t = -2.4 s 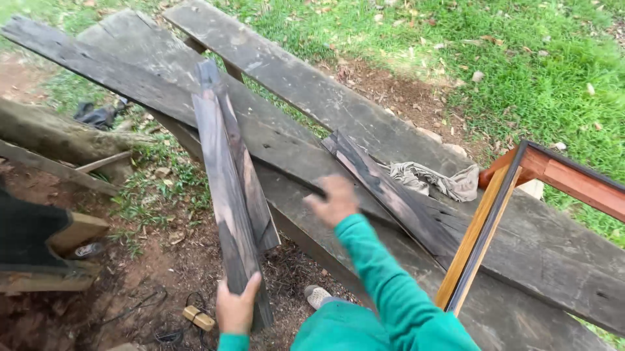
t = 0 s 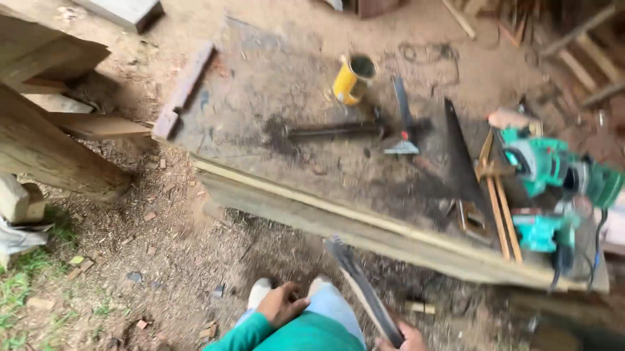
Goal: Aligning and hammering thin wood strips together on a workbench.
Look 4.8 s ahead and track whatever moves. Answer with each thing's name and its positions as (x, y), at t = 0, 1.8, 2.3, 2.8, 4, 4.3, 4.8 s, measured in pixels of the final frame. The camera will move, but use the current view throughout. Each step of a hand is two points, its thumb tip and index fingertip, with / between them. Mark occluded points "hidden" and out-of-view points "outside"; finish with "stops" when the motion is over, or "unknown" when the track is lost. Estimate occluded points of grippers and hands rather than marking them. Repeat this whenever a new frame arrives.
bundle of thin dark wood strips: hidden outside outside (174, 324) (393, 163) (382, 167) (381, 166)
dark wood strips with pale streak: (366, 292) hidden (323, 184) (336, 168) (366, 171) (348, 179) (353, 180)
left hand: (308, 302)/(298, 289) outside unknown

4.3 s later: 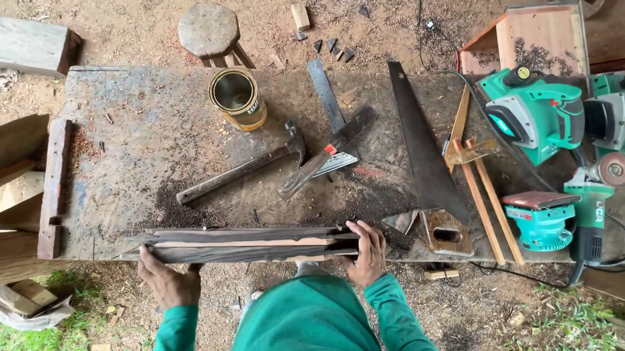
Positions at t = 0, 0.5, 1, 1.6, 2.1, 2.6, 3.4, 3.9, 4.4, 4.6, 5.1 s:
bundle of thin dark wood strips: (252, 249) (256, 248) (281, 251) (261, 254) (245, 242) (246, 249) stops
dark wood strips with pale streak: (252, 235) (257, 236) (294, 235) (280, 239) (260, 230) hidden hidden hidden hidden hidden hidden
claw hammer: (246, 170) (246, 170) (246, 170) (246, 170) (246, 170) (246, 170) (249, 170) (233, 175) (222, 183) (245, 169) (244, 172)
left hand: (201, 261)/(138, 249) (212, 258)/(159, 242) (193, 266)/(149, 255) (185, 263)/(155, 244) (175, 260)/(153, 237) (196, 221)/(188, 203) (233, 194)/(226, 178) (233, 199)/(221, 185) (224, 208)/(218, 191) (237, 196)/(227, 180) (228, 192)/(215, 178)
right hand: (335, 257)/(352, 224) (342, 256)/(350, 228) (420, 236)/(413, 232) (371, 263)/(398, 236) (353, 254)/(385, 227) (389, 253)/(406, 244) (369, 219)/(374, 211) unknown

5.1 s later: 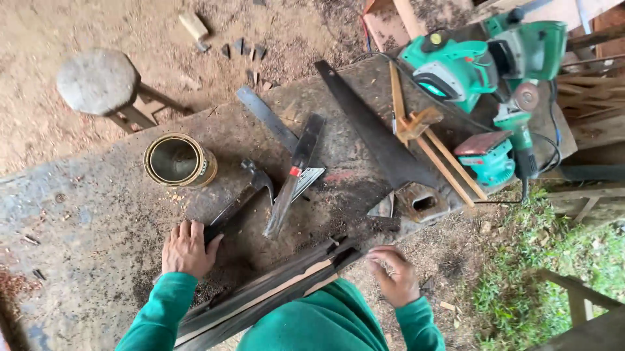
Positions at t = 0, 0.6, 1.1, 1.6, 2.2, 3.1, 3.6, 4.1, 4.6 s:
bundle of thin dark wood strips: (269, 294) (278, 305) (288, 307) (304, 295) (307, 294) (324, 283) (306, 284) (269, 298) (269, 298)
claw hammer: (229, 213) (309, 347) (439, 288) (491, 234) (486, 226) (523, 243) outside hidden outside
left hand: (220, 235)/(200, 229) (280, 333)/(273, 287) (384, 238)/(369, 254) (446, 224)/(416, 234) (456, 222)/(422, 228) (493, 200)/(469, 220) (378, 319)/(388, 293) outside outside
right hand: (371, 262)/(371, 255) (358, 255)/(356, 243) (368, 254)/(357, 248) (370, 253)/(358, 256) (367, 252)/(357, 244) (367, 255)/(358, 244) (375, 238)/(372, 229) (334, 270)/(328, 259) (246, 311)/(240, 305)

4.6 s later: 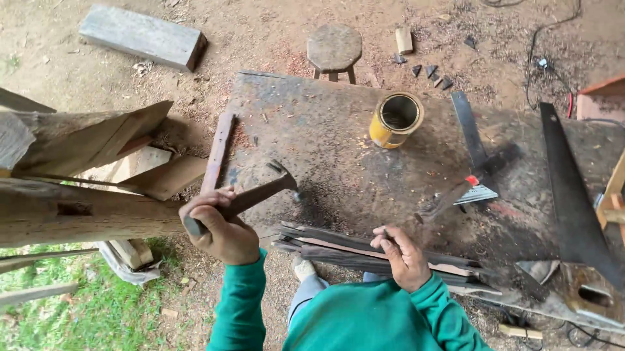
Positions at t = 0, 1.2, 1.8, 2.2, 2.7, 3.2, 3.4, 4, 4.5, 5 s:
bundle of thin dark wood strips: (376, 258) (376, 258) (339, 249) (338, 251) (339, 251) (338, 253) (336, 253) (329, 248) (320, 246) (331, 249)
claw hammer: (249, 199) (280, 242) (281, 309) (293, 299) (294, 299) (292, 298) (292, 294) (335, 290) (331, 277) (299, 315)
left hand: (194, 215)/(208, 207) (291, 261)/(291, 265) (310, 343)/(295, 333) (318, 336)/(304, 327) (318, 335)/(305, 323) (315, 333)/(302, 322) (308, 332)/(292, 322) (321, 340)/(314, 315) (323, 334)/(319, 327) outside/(304, 345)
right hand: (383, 242)/(378, 236) (394, 247)/(395, 232) (322, 228)/(318, 225) (318, 232)/(313, 228) (318, 232)/(313, 229) (317, 232)/(312, 229) (316, 234)/(310, 231) (327, 234)/(320, 231) (322, 237)/(317, 230) (320, 228)/(316, 230)

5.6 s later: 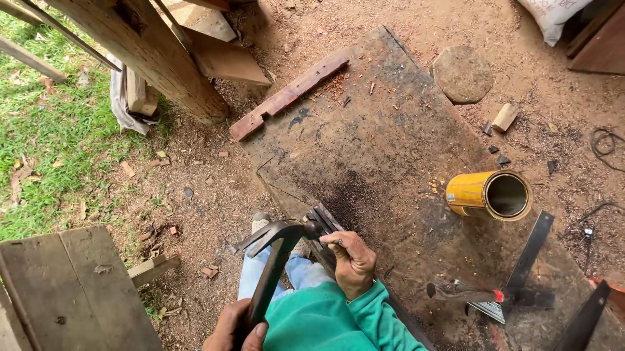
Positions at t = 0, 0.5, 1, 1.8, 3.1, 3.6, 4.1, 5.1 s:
bundle of thin dark wood strips: (332, 252) (330, 253) (324, 229) (327, 233) (379, 286) (379, 286) (363, 297) (374, 299)
claw hammer: (269, 275) (268, 278) (296, 292) (306, 318) hidden hidden (358, 273) (394, 316)
left hand: (264, 322)/(249, 302) (262, 323)/(248, 302) (264, 331)/(254, 305) (263, 330)/(261, 333) unknown
right hand: (329, 241)/(328, 237) (327, 242)/(326, 238) (324, 247)/(326, 240) (322, 246)/(324, 238) outside outside outside outside

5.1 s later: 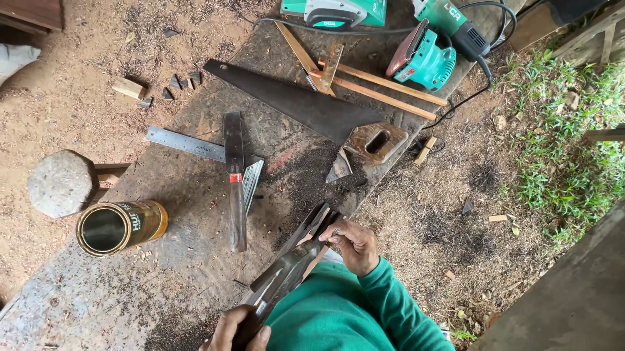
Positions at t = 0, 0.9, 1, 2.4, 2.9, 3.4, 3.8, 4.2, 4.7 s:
bundle of thin dark wood strips: (298, 258) (285, 265) (288, 260) (297, 273) (299, 272) (290, 266) (291, 269) (284, 271) (279, 286)
claw hammer: (269, 292) (308, 287) (298, 274) (262, 291) (267, 286) (288, 278) (288, 281) (235, 275) (177, 284)
left hand: (264, 323)/(250, 309) (289, 310)/(306, 275) (288, 310)/(305, 275) (259, 318)/(250, 283) (263, 316)/(254, 279) (280, 313)/(284, 273) (275, 311)/(279, 276) (231, 304)/(222, 267) (176, 314)/(161, 295)
right hand: (331, 235)/(326, 236) (342, 245)/(327, 238) (340, 251)/(327, 239) (318, 233)/(313, 232) (317, 233)/(312, 229) (324, 229)/(315, 228) (329, 231)/(315, 227) (320, 231)/(312, 228) (407, 194)/(412, 190)

